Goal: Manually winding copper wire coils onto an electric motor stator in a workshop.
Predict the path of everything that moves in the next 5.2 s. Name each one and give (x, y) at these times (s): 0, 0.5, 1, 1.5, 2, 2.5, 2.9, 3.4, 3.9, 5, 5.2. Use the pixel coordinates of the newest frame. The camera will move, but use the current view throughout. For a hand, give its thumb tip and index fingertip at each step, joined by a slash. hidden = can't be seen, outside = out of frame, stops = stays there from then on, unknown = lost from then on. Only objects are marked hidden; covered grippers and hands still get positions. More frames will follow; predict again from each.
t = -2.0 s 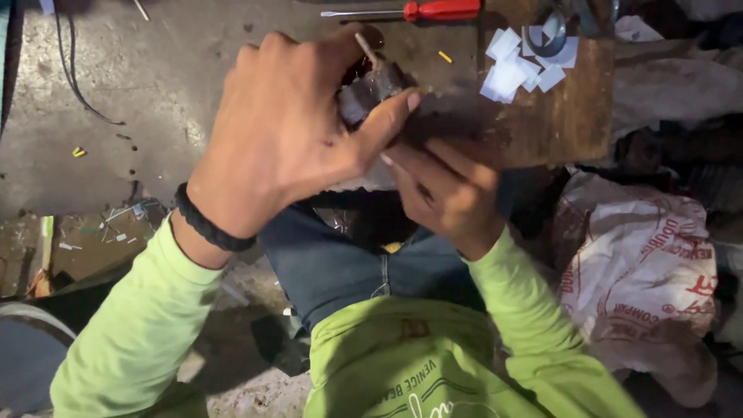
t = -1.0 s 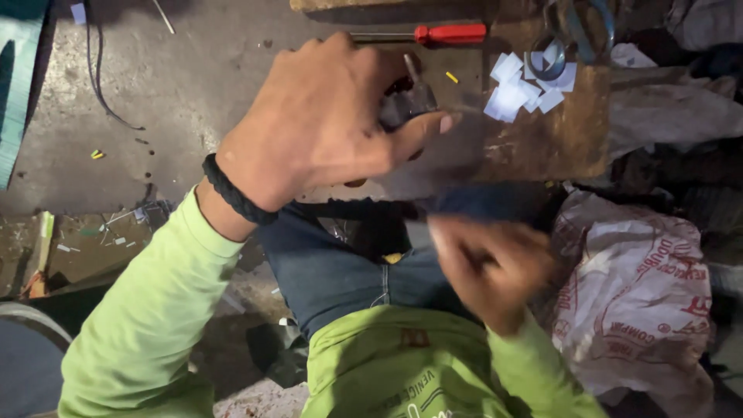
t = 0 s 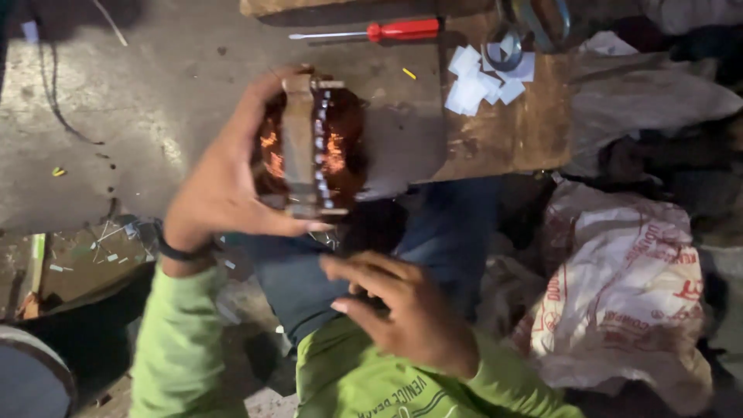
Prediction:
motor stator with copper windings: (309, 146) (318, 151) (324, 154) (326, 154) (321, 150) (320, 156) (325, 151) (322, 153) (313, 153) (323, 157) (321, 158)
left hand: (320, 223)/(285, 67) (312, 226)/(265, 181) (307, 207)/(269, 197) (303, 215)/(294, 167) (275, 161)/(282, 138) (287, 161)/(301, 135) (314, 157)/(322, 130) (321, 153)/(325, 116) (309, 176)/(326, 146) (311, 185)/(324, 137) (294, 159)/(308, 133)
right hand: (337, 308)/(323, 260) (385, 174)/(363, 164) (385, 173)/(375, 161) (393, 177)/(373, 169) (370, 167)/(365, 150) (365, 171)/(360, 149) (407, 162)/(398, 141) (395, 182)/(360, 171) (391, 175)/(366, 165) (375, 158)/(373, 161) (379, 157)/(372, 154)

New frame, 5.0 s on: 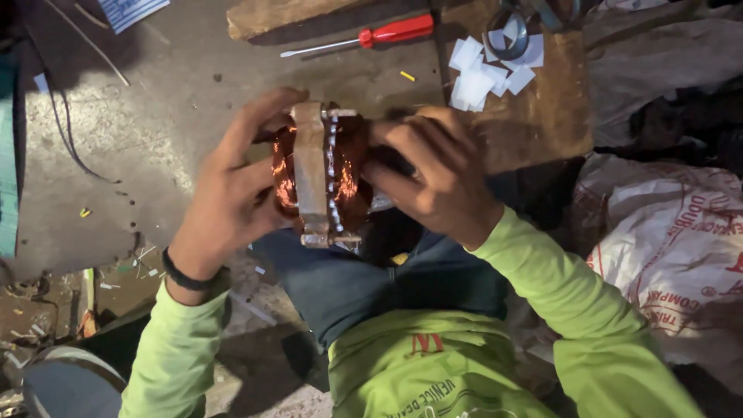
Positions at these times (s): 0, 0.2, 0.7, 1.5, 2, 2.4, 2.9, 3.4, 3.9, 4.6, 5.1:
motor stator with copper windings: (318, 173) (317, 174) (314, 175) (316, 176) (312, 171) (303, 171) (304, 173) (305, 175) stops
left hand: (309, 203)/(316, 154) (292, 177)/(301, 151) (321, 193)/(318, 146) (268, 211)/(264, 191) (324, 195)/(316, 151) (312, 174)/(311, 167) (303, 190)/(294, 188) (317, 179)/(314, 163) (310, 182)/(306, 147) (284, 201)/(265, 192) (295, 197)/(298, 163)
right hand: (372, 168)/(371, 170) (376, 166)/(368, 164) (366, 179)/(365, 170) (388, 182)/(370, 171) (394, 171)/(374, 161) (382, 183)/(353, 187) (385, 180)/(363, 182) (367, 184)/(350, 178) (373, 175)/(361, 164) (365, 176)/(371, 172) (371, 181)/(369, 172)

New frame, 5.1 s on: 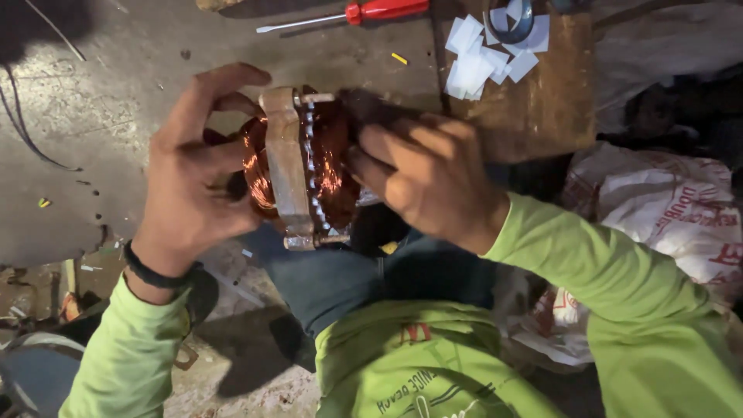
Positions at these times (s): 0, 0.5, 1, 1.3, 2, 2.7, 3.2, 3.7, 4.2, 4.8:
motor stator with copper windings: (297, 164) (303, 166) (292, 157) (299, 156) (306, 170) (299, 167) (294, 166) (301, 171) (303, 171) (288, 177)
left hand: (281, 185)/(283, 148) (249, 199)/(254, 167) (275, 195)/(269, 142) (264, 168)/(259, 150) (308, 183)/(295, 142) (272, 196)/(283, 166) (295, 181)/(278, 152) (292, 173)/(288, 143) (266, 212)/(267, 199) (319, 226)/(282, 141)
right hand: (364, 167)/(361, 158) (364, 172)/(370, 168) (357, 174)/(355, 160) (358, 168)/(348, 148) (356, 181)/(354, 163) (364, 171)/(352, 156) (352, 170)/(349, 157) (352, 177)/(357, 170) (376, 178)/(355, 171) (333, 181)/(327, 83)

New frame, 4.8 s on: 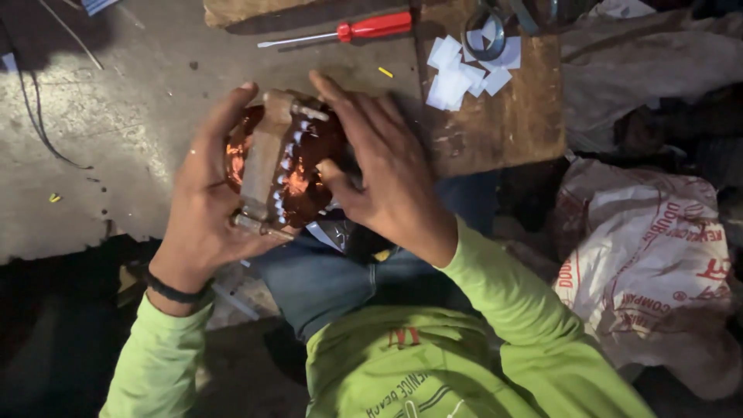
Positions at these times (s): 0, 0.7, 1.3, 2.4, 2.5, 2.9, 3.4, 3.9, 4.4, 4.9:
motor stator with copper windings: (282, 161) (300, 146) (296, 148) (300, 146) (302, 151) (300, 147) (297, 150) (293, 150) (311, 147) (255, 150)
left hand: (311, 211)/(277, 127) (310, 212)/(286, 147) (304, 219)/(285, 152) (309, 218)/(276, 168) (305, 219)/(278, 169) (310, 210)/(279, 164) (301, 224)/(264, 194) (295, 229)/(262, 131) (310, 217)/(286, 164) (228, 102)/(194, 48)
right hand: (326, 169)/(321, 72) (482, 307)/(492, 286) (349, 176)/(348, 157) (348, 177)/(340, 156) (353, 181)/(344, 163) (356, 172)/(348, 157) (356, 175)/(349, 156) (352, 180)/(341, 161) (386, 177)/(356, 165) (316, 192)/(284, 170)

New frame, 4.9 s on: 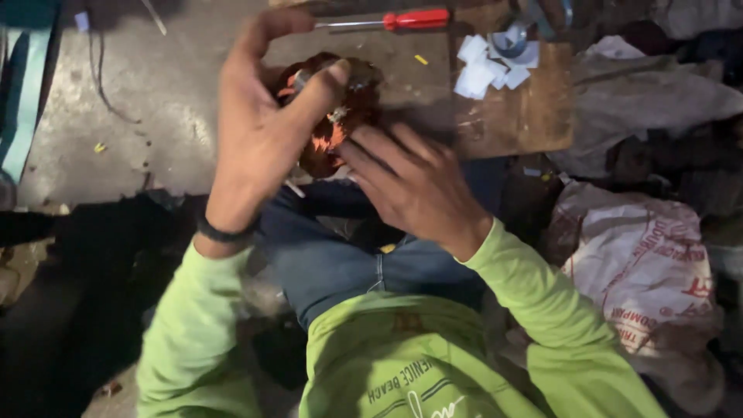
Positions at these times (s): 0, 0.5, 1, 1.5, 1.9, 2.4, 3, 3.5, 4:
motor stator with copper windings: (325, 116) (352, 101) (345, 97) (353, 107) (356, 100) (344, 109) (303, 110) (312, 107) (302, 119)
left hand: (326, 64)/(298, 16) (348, 52)/(345, 37) (335, 37)/(343, 41) (370, 73)/(364, 57) (354, 58)/(359, 46) (353, 82)/(355, 43) (325, 87)/(309, 19) (309, 70)/outside (282, 76)/outside
right hand: (363, 169)/(342, 142) (359, 167)/(339, 133) (367, 143)/(344, 134) (408, 162)/(360, 145) (392, 164)/(354, 149) (444, 149)/(445, 123) (372, 227)/(359, 215) (356, 165)/(336, 148) (343, 178)/(319, 159)

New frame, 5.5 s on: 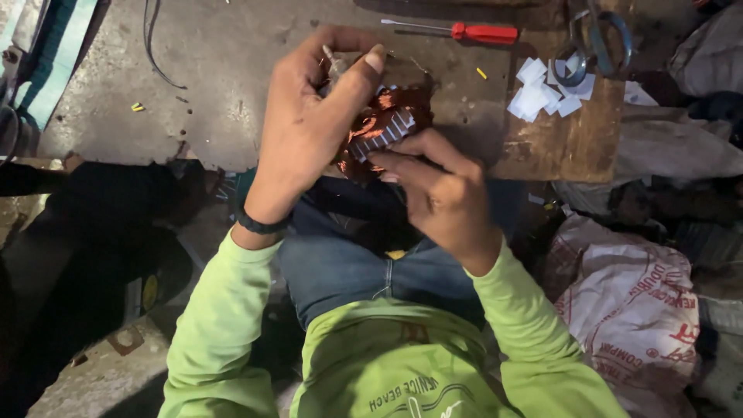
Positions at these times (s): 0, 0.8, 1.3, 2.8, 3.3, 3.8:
motor stator with copper windings: (375, 118) (372, 115) (369, 115) (391, 107) (377, 124) (366, 108)
left hand: (374, 57)/(378, 51) (360, 53)/(370, 51) (346, 65)/(355, 61) (423, 223)/(387, 146) (351, 166)/(267, 44) (331, 122)/(300, 68)
right hand: (404, 170)/(374, 149) (398, 179)/(373, 160) (493, 141)/(491, 108) (401, 189)/(407, 119) (416, 189)/(419, 120) outside

